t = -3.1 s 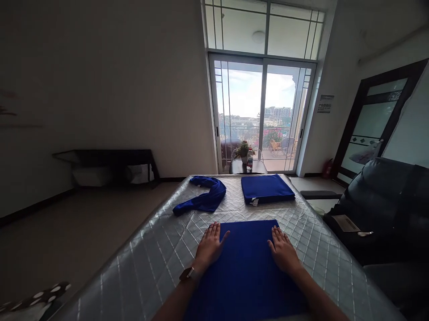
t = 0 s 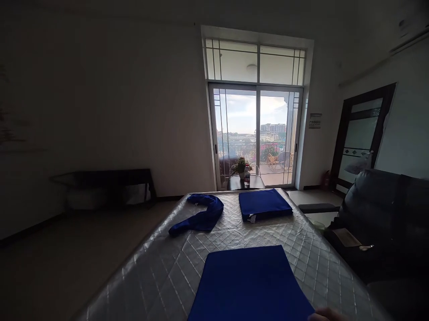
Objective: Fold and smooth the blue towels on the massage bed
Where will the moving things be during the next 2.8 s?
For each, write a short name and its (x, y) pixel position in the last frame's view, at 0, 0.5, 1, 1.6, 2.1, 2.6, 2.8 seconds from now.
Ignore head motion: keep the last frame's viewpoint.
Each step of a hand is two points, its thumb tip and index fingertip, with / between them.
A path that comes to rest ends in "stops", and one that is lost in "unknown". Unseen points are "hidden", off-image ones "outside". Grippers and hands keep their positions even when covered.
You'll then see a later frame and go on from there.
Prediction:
blue towel: hidden hidden (271, 232) (264, 200) stops

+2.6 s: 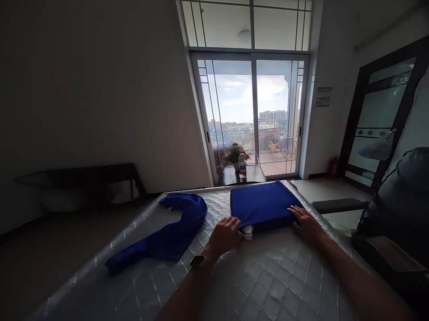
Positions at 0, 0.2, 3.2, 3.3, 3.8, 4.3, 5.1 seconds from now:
blue towel: (176, 235) (176, 235) outside hidden outside outside outside
left hand: (237, 232)/(241, 229) (232, 227)/(235, 225) outside outside unknown

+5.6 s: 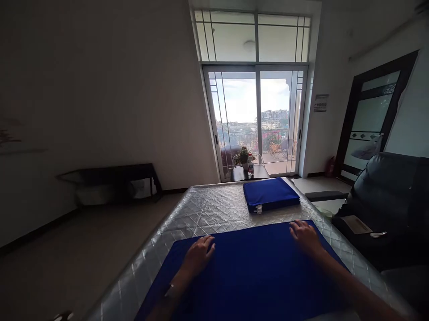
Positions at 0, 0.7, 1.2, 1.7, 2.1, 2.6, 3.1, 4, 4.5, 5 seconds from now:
right hand: (293, 230)/(291, 225) (326, 283)/(323, 262) (263, 251)/(261, 239) (271, 238)/(272, 228) (305, 234)/(306, 224) (307, 233)/(307, 224) (306, 232)/(306, 223) (244, 245)/(246, 232) (305, 234)/(306, 224) (286, 235)/(283, 225)

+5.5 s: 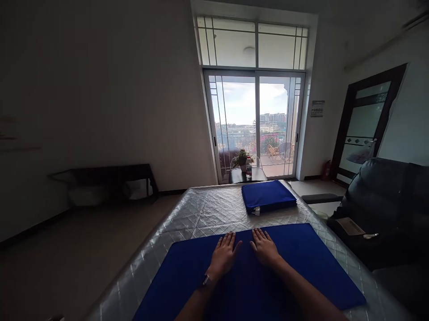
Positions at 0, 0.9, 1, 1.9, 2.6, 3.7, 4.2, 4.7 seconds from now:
right hand: (252, 242)/(253, 231) (302, 233)/(305, 224) (302, 232)/(305, 223) (293, 240)/(295, 231) (260, 258)/(258, 243) (249, 294)/(248, 271) (321, 287)/(320, 267) (290, 268)/(289, 251)

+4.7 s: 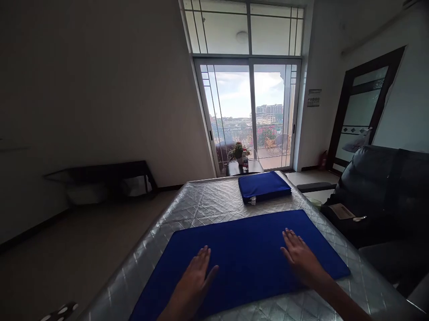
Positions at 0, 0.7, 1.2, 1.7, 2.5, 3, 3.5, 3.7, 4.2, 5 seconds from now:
left hand: (213, 270)/(210, 252) (159, 307)/(169, 279) (230, 256)/(226, 242) (236, 256)/(230, 241) (219, 241)/(213, 232) (249, 230)/(244, 221) (183, 238)/(175, 230) (185, 237)/(176, 230) (192, 228)/(181, 224) (188, 235)/(181, 229)
right hand: (282, 249)/(282, 235) (308, 246)/(311, 233) (264, 245)/(265, 232) (253, 245)/(256, 232) (270, 233)/(269, 223) (247, 229)/(247, 220) (297, 219)/(299, 211) stops

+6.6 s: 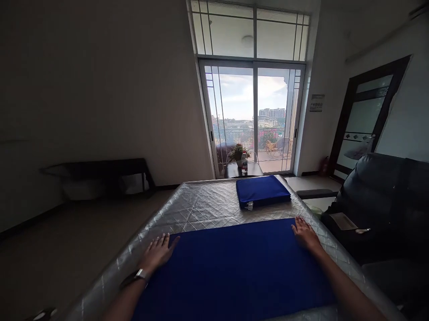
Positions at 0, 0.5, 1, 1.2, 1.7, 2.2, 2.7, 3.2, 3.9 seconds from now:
left hand: (176, 240)/(166, 234) (241, 238)/(238, 226) (191, 239)/(184, 230) (191, 239)/(186, 229) (190, 239)/(185, 230) (203, 230)/(195, 224) (210, 241)/(212, 230) (175, 244)/(170, 235) (174, 244)/(172, 236)

